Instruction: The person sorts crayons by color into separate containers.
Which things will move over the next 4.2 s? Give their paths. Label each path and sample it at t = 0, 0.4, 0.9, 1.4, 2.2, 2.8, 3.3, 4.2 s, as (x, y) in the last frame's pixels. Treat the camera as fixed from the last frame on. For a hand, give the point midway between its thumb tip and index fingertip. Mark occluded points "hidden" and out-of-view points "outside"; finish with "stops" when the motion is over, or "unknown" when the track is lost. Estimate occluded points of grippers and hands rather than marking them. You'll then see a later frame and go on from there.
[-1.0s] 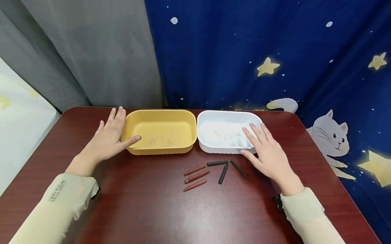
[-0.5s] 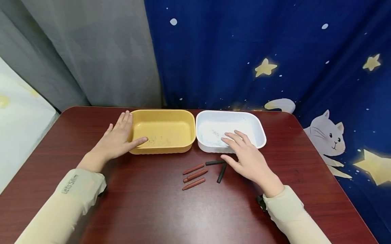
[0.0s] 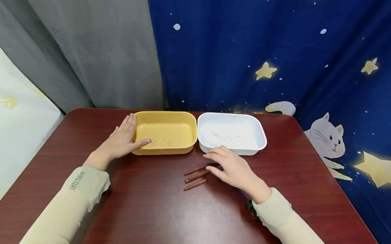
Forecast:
brown crayon: (197, 176) (197, 176) (195, 175) (194, 175) (184, 161) (173, 146) (164, 136) (163, 141)
right hand: (201, 163) (196, 175) (197, 177) (196, 176) (183, 162) (170, 147) (162, 138) (161, 141)

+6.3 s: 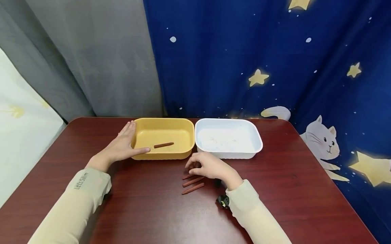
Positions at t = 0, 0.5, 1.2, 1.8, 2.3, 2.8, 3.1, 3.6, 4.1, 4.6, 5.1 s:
brown crayon: (191, 176) (193, 176) (193, 178) (192, 178) (189, 173) (179, 163) (175, 153) (166, 144) (158, 140) stops
right hand: (184, 172) (191, 177) (194, 178) (191, 178) (186, 174) (177, 165) (173, 155) (164, 146) (155, 142) (155, 141) (158, 143)

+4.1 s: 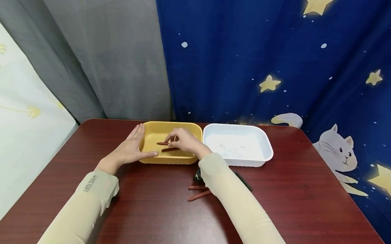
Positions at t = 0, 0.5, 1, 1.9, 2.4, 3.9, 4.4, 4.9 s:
right hand: (163, 145) (163, 144) (166, 146) (165, 141) (177, 140) (190, 179) (194, 187) (198, 188)

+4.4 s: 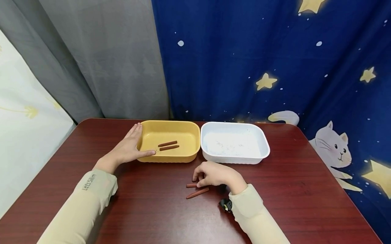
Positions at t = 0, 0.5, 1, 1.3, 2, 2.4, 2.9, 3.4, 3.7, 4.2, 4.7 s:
brown crayon: (195, 185) (195, 185) (196, 184) (195, 183) (192, 177) (182, 163) (173, 143) (166, 138) (163, 141) (164, 145) (165, 146)
right hand: (192, 185) (195, 186) (196, 184) (195, 183) (190, 178) (182, 164) (172, 145) (164, 139) (161, 142) (162, 145) (161, 141)

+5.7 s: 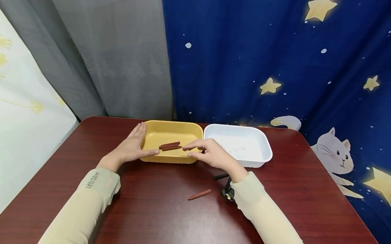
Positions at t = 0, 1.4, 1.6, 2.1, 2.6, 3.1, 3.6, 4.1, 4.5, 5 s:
brown crayon: (200, 195) (201, 196) (201, 197) (201, 199) (198, 190) (194, 174) (187, 160) (182, 148) (175, 143) (171, 142)
right hand: (181, 152) (206, 199) (207, 198) (207, 197) (204, 189) (198, 174) (192, 160) (187, 150) (180, 144) (176, 143)

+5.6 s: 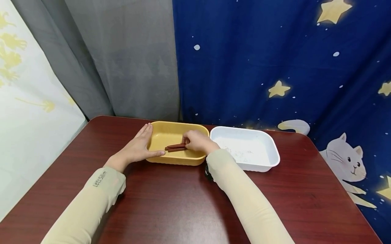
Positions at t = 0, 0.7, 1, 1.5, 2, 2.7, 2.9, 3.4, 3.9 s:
right hand: (182, 146) (189, 139) (201, 138) (227, 144) (251, 143) unknown

